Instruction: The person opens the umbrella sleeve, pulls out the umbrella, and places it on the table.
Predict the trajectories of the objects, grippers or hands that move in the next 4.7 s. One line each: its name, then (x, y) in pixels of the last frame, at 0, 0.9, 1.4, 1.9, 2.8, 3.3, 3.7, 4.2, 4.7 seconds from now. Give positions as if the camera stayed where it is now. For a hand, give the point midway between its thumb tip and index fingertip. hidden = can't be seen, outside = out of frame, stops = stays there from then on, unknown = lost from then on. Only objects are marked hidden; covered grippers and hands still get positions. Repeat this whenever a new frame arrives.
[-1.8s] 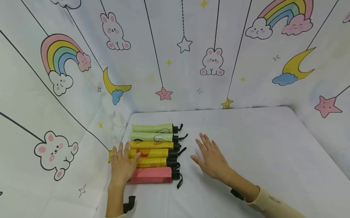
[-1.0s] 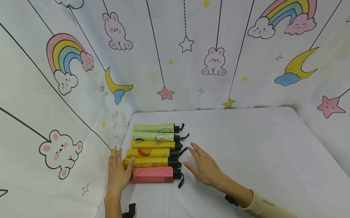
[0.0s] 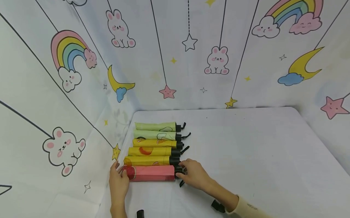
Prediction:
left hand: (120, 167) (118, 174) stops
right hand: (179, 171) (179, 175) (178, 177) (177, 176) (182, 173) (186, 172) (190, 171) (194, 171) (198, 170)

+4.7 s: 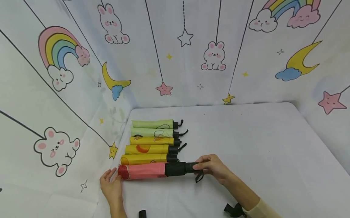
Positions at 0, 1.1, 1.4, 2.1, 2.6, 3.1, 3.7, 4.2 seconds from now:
black and pink folded umbrella: (180, 168) (186, 170) (188, 170) (194, 169) (200, 171) (204, 174) (206, 177) (206, 178)
right hand: (195, 168) (208, 170) (213, 169) (225, 170) (231, 173) (237, 175) (237, 177) (233, 175)

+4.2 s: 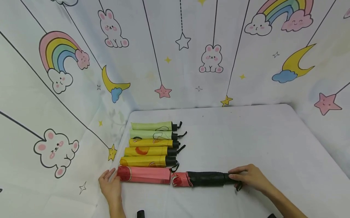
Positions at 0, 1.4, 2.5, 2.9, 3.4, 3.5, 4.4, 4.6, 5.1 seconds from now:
left hand: (112, 174) (112, 162) (116, 159) stops
right hand: (231, 176) (205, 156) (180, 156) (176, 159) (176, 163) (176, 163) (173, 164) (171, 162) (169, 160)

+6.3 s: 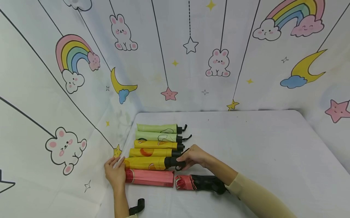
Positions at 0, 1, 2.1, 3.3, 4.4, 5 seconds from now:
black folded umbrella with yellow tip: (172, 162) (176, 160) (180, 161) (190, 161) (206, 167) (206, 169)
right hand: (179, 162) (187, 161) (197, 161) (215, 161) (233, 166) (231, 172)

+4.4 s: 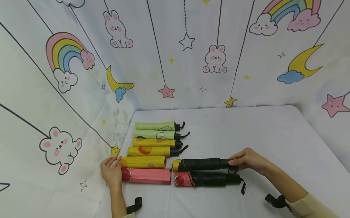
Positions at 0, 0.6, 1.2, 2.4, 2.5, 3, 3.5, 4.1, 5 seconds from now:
black folded umbrella with yellow patches: (175, 152) (175, 152) (175, 152) (175, 152) (175, 152) (174, 152) (173, 151) (171, 149) (167, 149)
left hand: (116, 159) (117, 158) (116, 155) (124, 147) (124, 146) (125, 148) (125, 149) (123, 152) (121, 154)
right hand: (231, 163) (229, 168) (220, 161) (183, 151) (182, 151) (179, 151) (178, 152) (174, 148) (170, 150)

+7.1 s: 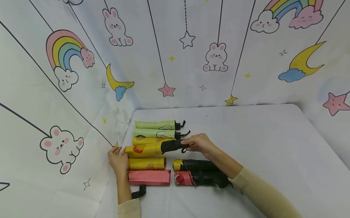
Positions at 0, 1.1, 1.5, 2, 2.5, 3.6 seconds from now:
black folded umbrella with yellow patches: (174, 145) (179, 145) (180, 145) (183, 144) (186, 145) (195, 145)
right hand: (184, 143) (195, 143) (198, 142) (204, 143) (211, 143) (226, 145)

